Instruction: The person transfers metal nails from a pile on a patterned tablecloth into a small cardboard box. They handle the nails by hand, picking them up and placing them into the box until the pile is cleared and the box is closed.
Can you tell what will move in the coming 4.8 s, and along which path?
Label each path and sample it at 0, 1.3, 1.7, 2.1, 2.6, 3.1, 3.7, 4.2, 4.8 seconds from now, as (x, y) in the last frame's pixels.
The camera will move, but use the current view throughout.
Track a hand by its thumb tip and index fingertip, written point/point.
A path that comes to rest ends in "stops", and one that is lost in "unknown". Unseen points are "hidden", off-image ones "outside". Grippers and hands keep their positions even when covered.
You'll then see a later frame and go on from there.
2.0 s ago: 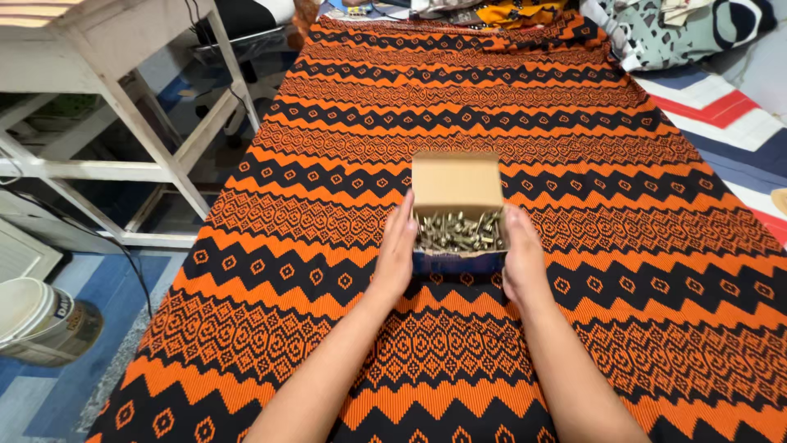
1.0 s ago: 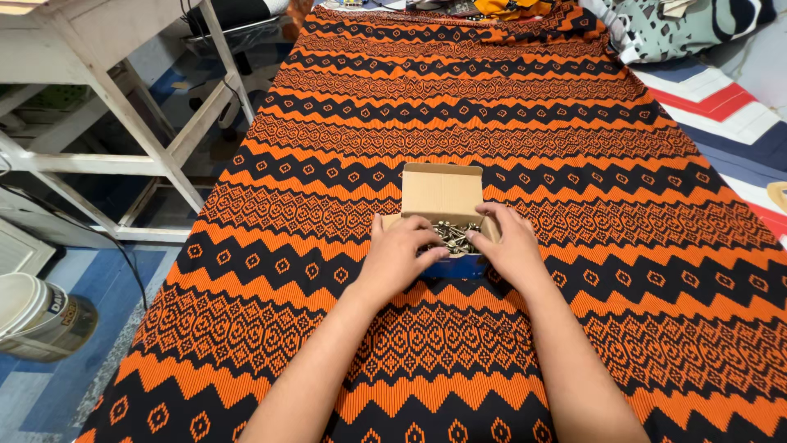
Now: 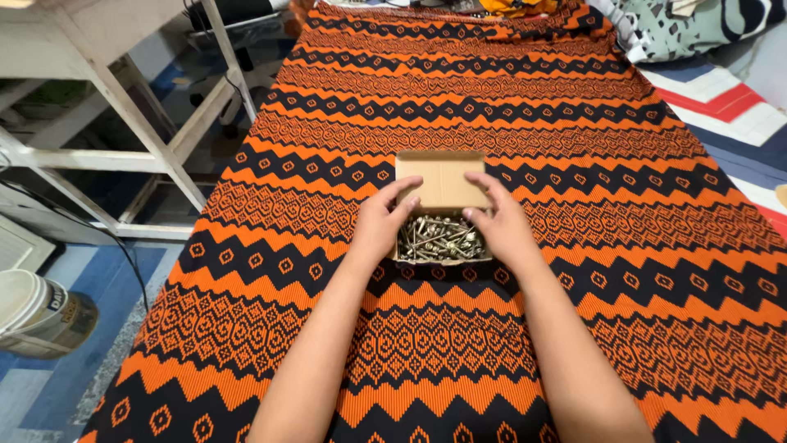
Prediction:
left hand: (419, 207)/(421, 187) (414, 237)/(413, 228) (416, 231)/(415, 226) (422, 237)/(413, 225) (415, 238)/(421, 217) (437, 241)/(434, 226) (427, 236)/(424, 235) (418, 237)/(417, 232) (418, 247)/(417, 232)
right hand: (467, 219)/(470, 185) (455, 240)/(454, 235) (467, 232)/(465, 230) (468, 230)/(466, 221) (466, 252)/(468, 232) (451, 245)/(451, 232) (446, 244)/(449, 235) (449, 245)/(451, 240) (462, 237)/(458, 222)

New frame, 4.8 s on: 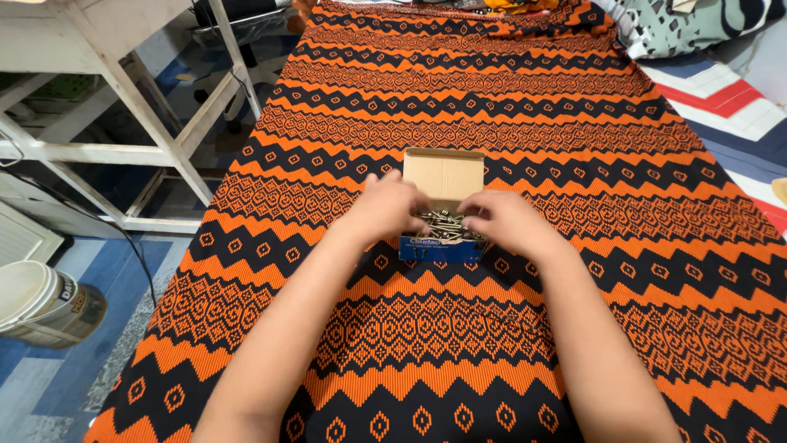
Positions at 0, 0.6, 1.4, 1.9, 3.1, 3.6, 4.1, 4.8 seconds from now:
small blue cardboard box of nails: (441, 214) (441, 214) (444, 215) (442, 226) (451, 231) (459, 216) (450, 234) (440, 238)
left hand: (422, 235)/(422, 220) (422, 221)/(422, 214) (404, 203)/(406, 186) (409, 209)/(425, 200) (431, 207)/(423, 184) (419, 235)/(426, 174) (419, 234)/(417, 209) (394, 247)/(418, 209)
right hand: (465, 226)/(461, 211) (470, 227)/(469, 222) (473, 215)/(480, 201) (472, 232)/(460, 203) (485, 226)/(474, 209) (487, 245)/(489, 190) (482, 230)/(477, 217) (489, 242)/(484, 203)

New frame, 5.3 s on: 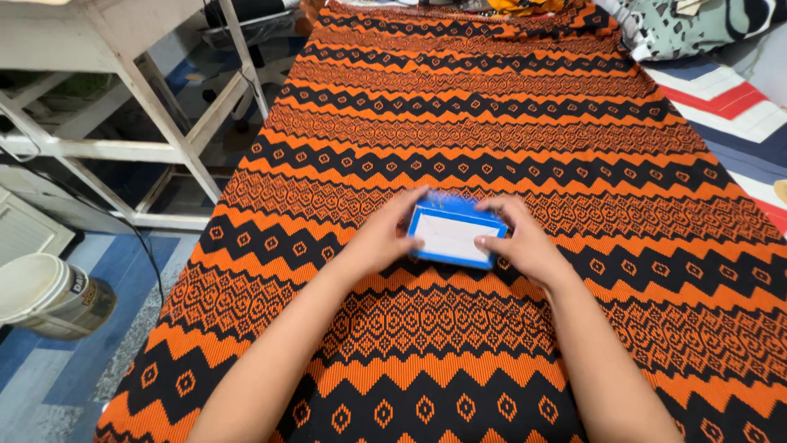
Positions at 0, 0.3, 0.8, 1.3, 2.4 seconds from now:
small blue cardboard box of nails: (456, 230) (434, 230) (438, 235) (440, 233) (457, 248)
left hand: (418, 245)/(422, 192) (387, 216)/(386, 193) (411, 260)/(406, 203) (413, 251)/(399, 189) (442, 264)/(437, 202)
right hand: (477, 243)/(477, 211) (480, 223)/(483, 201) (464, 251)/(467, 203) (470, 228)/(494, 188) (465, 278)/(478, 214)

